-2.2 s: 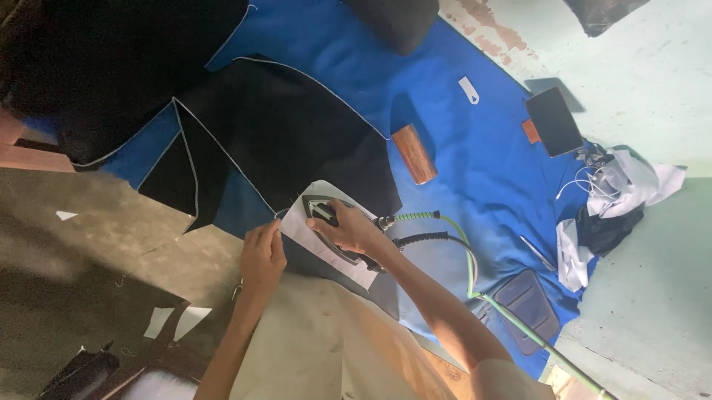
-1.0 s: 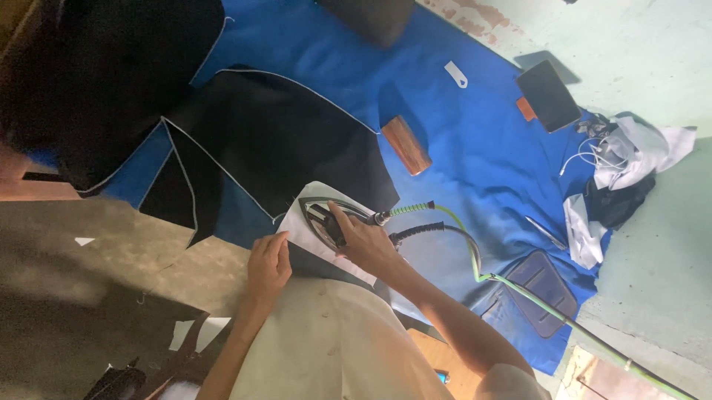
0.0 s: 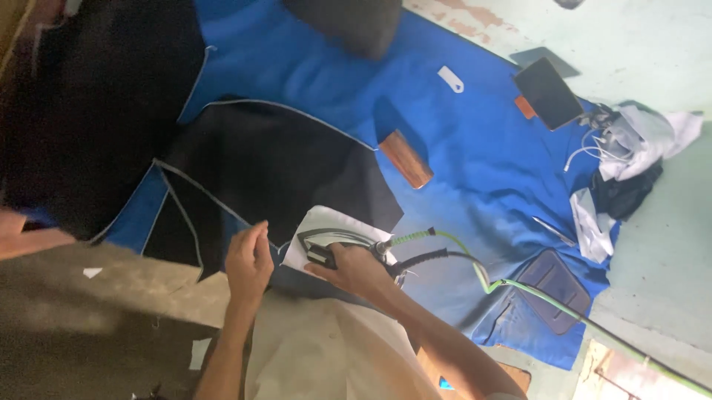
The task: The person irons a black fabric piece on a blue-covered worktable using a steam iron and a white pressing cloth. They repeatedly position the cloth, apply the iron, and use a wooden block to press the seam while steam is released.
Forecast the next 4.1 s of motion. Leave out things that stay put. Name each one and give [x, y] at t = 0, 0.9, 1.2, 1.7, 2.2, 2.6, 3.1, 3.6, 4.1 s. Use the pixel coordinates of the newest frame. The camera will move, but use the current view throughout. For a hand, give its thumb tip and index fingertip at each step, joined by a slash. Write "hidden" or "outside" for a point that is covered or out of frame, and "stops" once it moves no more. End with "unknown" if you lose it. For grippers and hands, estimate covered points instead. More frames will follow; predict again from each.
wooden block: [405, 159] [402, 151] [359, 88] [352, 85] [344, 82] [238, 158] [227, 308] [223, 290] [223, 269]
left hand: [264, 233]/[269, 223] [396, 165]/[425, 144] [364, 114]/[375, 78] [360, 107]/[366, 70] [348, 103]/[352, 63] [241, 163]/[247, 140] [206, 308]/[221, 283] [196, 291]/[221, 267] [198, 267]/[225, 252]
right hand: [310, 272]/[337, 264] [309, 267]/[327, 258] [318, 267]/[333, 264] [315, 265]/[332, 260] [314, 262]/[330, 257] [321, 263]/[336, 255] [320, 258]/[337, 254] [329, 274]/[342, 260] [315, 261]/[342, 259]

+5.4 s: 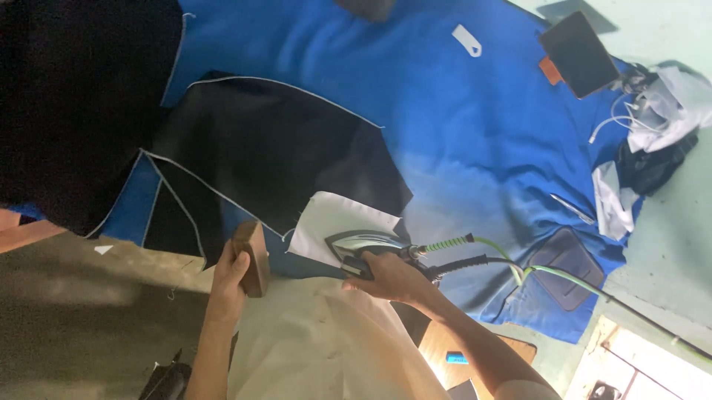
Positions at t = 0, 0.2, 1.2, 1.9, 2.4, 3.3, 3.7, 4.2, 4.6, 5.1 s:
steam iron: [370, 252] [354, 239] [356, 231] [360, 248] [354, 233] [379, 255] [394, 256] [408, 261] [499, 291] [571, 294]
wooden block: [250, 258] [245, 259] [255, 252] [261, 250] [254, 250] [316, 222] [315, 223] [313, 223] [343, 236] [396, 140]
left hand: [245, 254]/[251, 237] [239, 254]/[245, 236] [266, 255]/[250, 224] [275, 249]/[257, 221] [268, 250]/[252, 222] [342, 236]/[347, 209] [338, 238]/[348, 213] [337, 242]/[351, 217] [359, 256]/[379, 234] [411, 158]/[433, 131]
right hand: [340, 284]/[366, 272] [320, 269]/[350, 257] [325, 257]/[353, 252] [327, 283]/[347, 268] [318, 259]/[345, 257] [347, 297]/[364, 277] [364, 300]/[379, 278] [382, 304]/[393, 282] [508, 278]/[504, 274] [620, 262]/[588, 280]

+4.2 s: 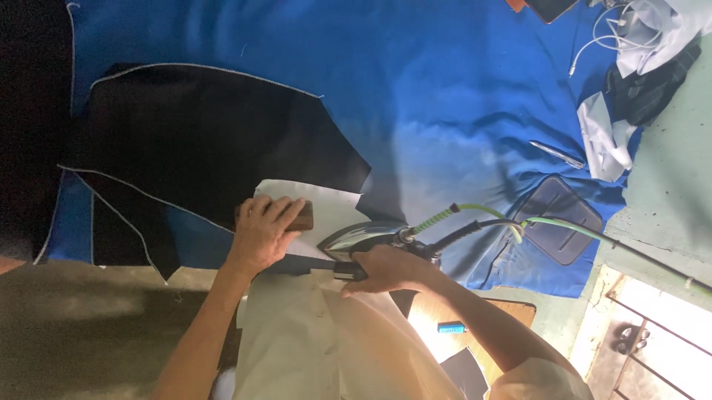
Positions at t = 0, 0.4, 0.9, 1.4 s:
steam iron: [369, 243] [483, 258] [561, 252] [555, 244]
wooden block: [275, 216] [309, 225] [349, 111] [350, 86]
left hand: [298, 232]/[307, 204] [325, 244]/[341, 218] [363, 129]/[378, 95] [275, 207]/[264, 201]
right hand: [341, 295]/[359, 267] [490, 244]/[488, 239] [613, 210]/[580, 234] [611, 223]/[601, 242]

